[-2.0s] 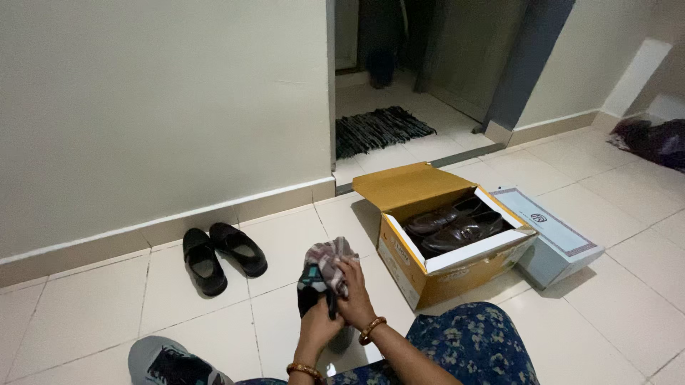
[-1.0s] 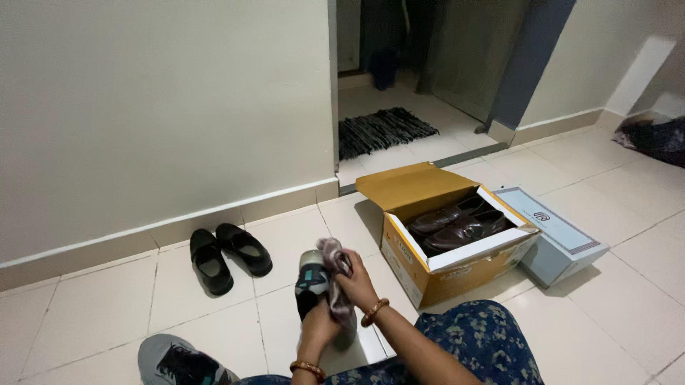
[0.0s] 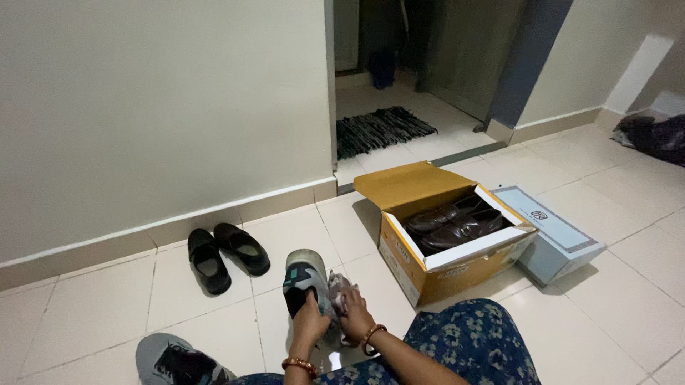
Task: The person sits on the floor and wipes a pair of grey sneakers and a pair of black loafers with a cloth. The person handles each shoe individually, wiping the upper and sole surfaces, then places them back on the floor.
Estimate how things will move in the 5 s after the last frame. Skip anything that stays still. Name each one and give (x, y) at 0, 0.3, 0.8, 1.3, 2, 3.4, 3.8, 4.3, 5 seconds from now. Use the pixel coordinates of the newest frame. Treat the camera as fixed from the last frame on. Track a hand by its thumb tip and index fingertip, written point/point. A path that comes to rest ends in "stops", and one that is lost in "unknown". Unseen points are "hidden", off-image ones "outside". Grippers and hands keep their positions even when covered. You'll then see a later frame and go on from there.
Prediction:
grey sneaker: (309, 289) (312, 291) (298, 289) (296, 298) (301, 304) (354, 292) (348, 283) (334, 314) (325, 317)
pink checked cloth: (340, 297) (350, 310) (330, 287) (348, 309) (357, 310) (378, 307) (380, 303) (371, 295) (362, 297)
left hand: (327, 315)/(310, 288) (332, 310)/(309, 288) (336, 298)/(308, 291) (314, 298)/(291, 288) (327, 309)/(304, 296) (354, 322)/(353, 315) (354, 312)/(350, 308) (351, 302)/(347, 296) (329, 295)/(330, 291)
right hand: (345, 322)/(342, 288) (346, 324)/(347, 301) (339, 323)/(326, 292) (339, 324)/(343, 295) (354, 332)/(354, 301) (374, 312)/(378, 290) (364, 325)/(379, 303) (369, 325)/(376, 293) (357, 337)/(359, 310)

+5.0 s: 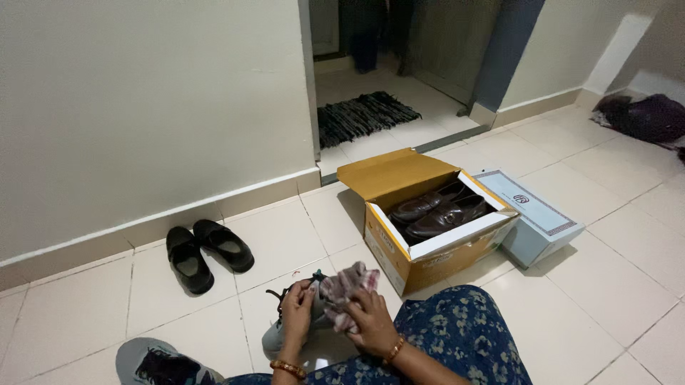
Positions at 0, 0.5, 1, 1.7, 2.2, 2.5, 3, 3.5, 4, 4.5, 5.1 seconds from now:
grey sneaker: (308, 312) (311, 314) (305, 316) (323, 317) (324, 313) (322, 310) (316, 309) (332, 296) (349, 270) (349, 258) (349, 258)
pink checked cloth: (346, 291) (346, 291) (339, 298) (331, 282) (359, 298) (353, 323) (360, 339) (351, 341) (342, 342) (342, 342) (352, 321)
left hand: (312, 290)/(313, 286) (315, 289)/(314, 288) (314, 289)/(319, 288) (314, 293)/(320, 286) (298, 287)/(302, 305) (298, 289)/(304, 295) (314, 295)/(313, 299) (361, 320)/(359, 323) (326, 298)/(321, 290) (299, 303)/(293, 288) (202, 340)/(167, 348)
right hand: (341, 332)/(342, 305) (342, 280)/(346, 275) (340, 319)/(330, 301) (335, 306)/(334, 287) (343, 310)/(347, 292) (347, 298)/(340, 297) (343, 317)/(347, 307) (354, 309)/(347, 300) (362, 265)/(365, 261) (339, 317)/(337, 293) (374, 315)/(367, 297)

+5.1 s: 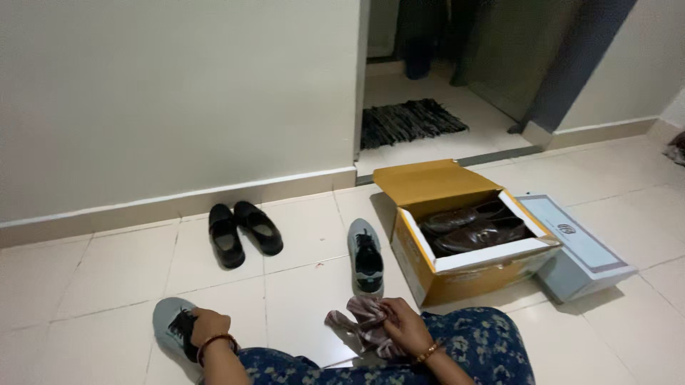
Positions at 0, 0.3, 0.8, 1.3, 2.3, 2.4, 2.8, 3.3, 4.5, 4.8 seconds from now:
grey sneaker: (184, 330) (220, 333) (284, 313) (365, 311) (354, 303) (351, 305) (352, 319) (353, 300) (346, 283) (341, 280)
pink checked cloth: (365, 324) (377, 313) (388, 302) (366, 330) (348, 324) (347, 310) (352, 271) (352, 332) (370, 327) (358, 284)
left hand: (223, 315)/(191, 315) (263, 314)/(256, 300) (308, 315)/(302, 299) (351, 343)/(342, 321) (325, 299)/(339, 306) (327, 295)/(336, 308) (335, 298)/(337, 294) (336, 301)/(326, 309) (333, 300)/(341, 299) (331, 295)/(346, 289)
right hand: (387, 322)/(383, 303) (396, 311)/(396, 294) (404, 297)/(410, 281) (363, 343)/(373, 303) (349, 337)/(340, 310) (354, 320)/(347, 291) (345, 287)/(361, 261) (366, 353)/(358, 322) (368, 338)/(372, 303) (361, 292)/(364, 266)

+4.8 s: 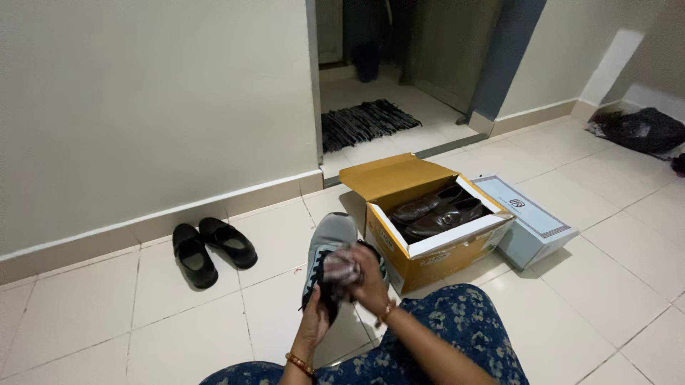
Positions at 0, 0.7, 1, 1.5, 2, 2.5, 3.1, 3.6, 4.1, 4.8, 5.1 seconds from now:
grey sneaker: (326, 265) (294, 265) (324, 276) (310, 274) (307, 266) (328, 278) (294, 267) (327, 274) (305, 269) (320, 272) (328, 284)
pink checked cloth: (342, 268) (312, 303) (328, 232) (311, 260) (323, 305) (338, 229) (327, 296) (349, 229) (325, 282) (328, 277) (353, 247)
left hand: (318, 286)/(331, 279) (286, 279)/(301, 276) (303, 285)/(312, 283) (294, 286)/(303, 283) (297, 288)/(309, 285) (314, 290)/(316, 288) (292, 287)/(295, 285) (316, 289)/(317, 283) (305, 291)/(309, 286) (307, 291)/(319, 284) (330, 294)/(336, 302)
right hand: (346, 278)/(345, 252) (326, 324)/(317, 295) (336, 257)/(337, 222) (324, 287)/(316, 257) (343, 322)/(327, 295) (347, 255)/(346, 224) (338, 325)/(330, 294) (351, 255)/(356, 227) (328, 302)/(328, 273) (336, 308)/(329, 279) (356, 275)/(356, 247)

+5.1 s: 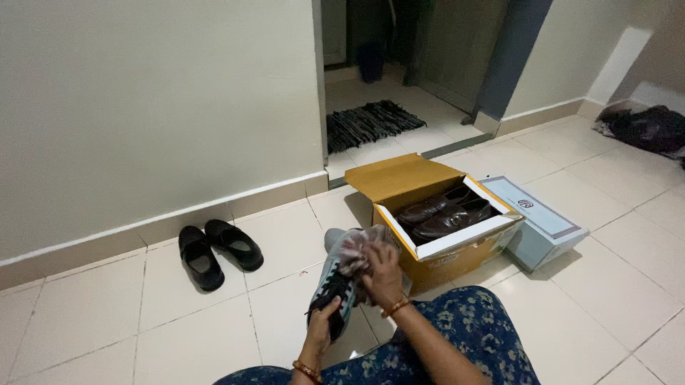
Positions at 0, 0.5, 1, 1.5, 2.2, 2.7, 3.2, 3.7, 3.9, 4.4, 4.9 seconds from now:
grey sneaker: (336, 287) (335, 286) (336, 295) (335, 298) (334, 300) (335, 301) (335, 306) (337, 303) (334, 300) stops
pink checked cloth: (362, 249) (340, 278) (369, 255) (368, 259) (363, 265) (368, 267) (359, 271) (347, 286) (341, 285) (358, 280) (369, 268)
left hand: (338, 297)/(345, 305) (343, 307)/(342, 309) (351, 314)/(344, 319) (352, 315)/(348, 315) (355, 318)/(352, 319) (357, 322)/(354, 320) (360, 322)/(360, 319) (350, 330)/(344, 324) (349, 330)/(341, 321) (348, 329)/(345, 326) (346, 320)/(339, 319)
right hand: (365, 278)/(365, 249) (350, 305)/(343, 279) (377, 268)/(380, 245) (372, 279)/(371, 253) (366, 287)/(367, 264) (375, 278)/(377, 260) (372, 287)/(368, 263) (358, 304)/(351, 281) (355, 306)/(348, 285) (366, 294)/(362, 271) (377, 283)/(375, 259)

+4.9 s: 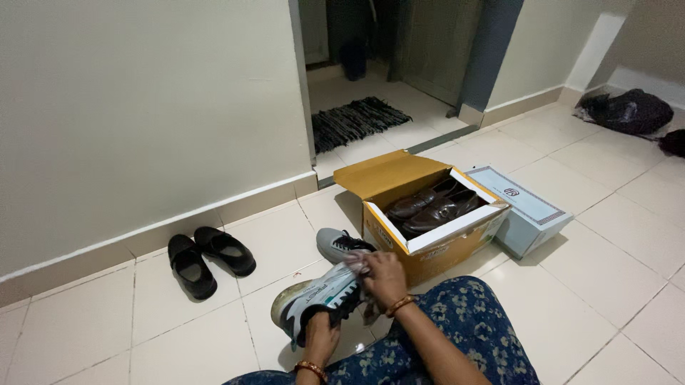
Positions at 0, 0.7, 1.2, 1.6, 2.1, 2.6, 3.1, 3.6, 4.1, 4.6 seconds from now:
grey sneaker: (320, 301) (321, 299) (324, 296) (323, 297) (321, 296) (325, 298) (321, 295) (322, 299) (327, 288) (322, 300)
pink checked cloth: (358, 266) (346, 266) (345, 270) (353, 258) (345, 270) (354, 254) (347, 271) (353, 257) (322, 290) (344, 265)
left hand: (338, 320)/(331, 319) (336, 315)/(335, 316) (333, 311)/(331, 305) (333, 311)/(330, 307) (327, 308)/(315, 312) (329, 309)/(323, 308) (322, 307)/(315, 307) (328, 309)/(319, 310) (304, 304)/(316, 295) (305, 300)/(322, 293)
right hand: (367, 280)/(363, 256) (358, 284)/(352, 264) (357, 294)/(349, 273) (364, 273)/(361, 254) (355, 299)/(348, 276) (368, 270)/(363, 246) (354, 298)/(349, 276) (365, 272)/(362, 249) (334, 325)/(325, 301) (357, 280)/(353, 257)

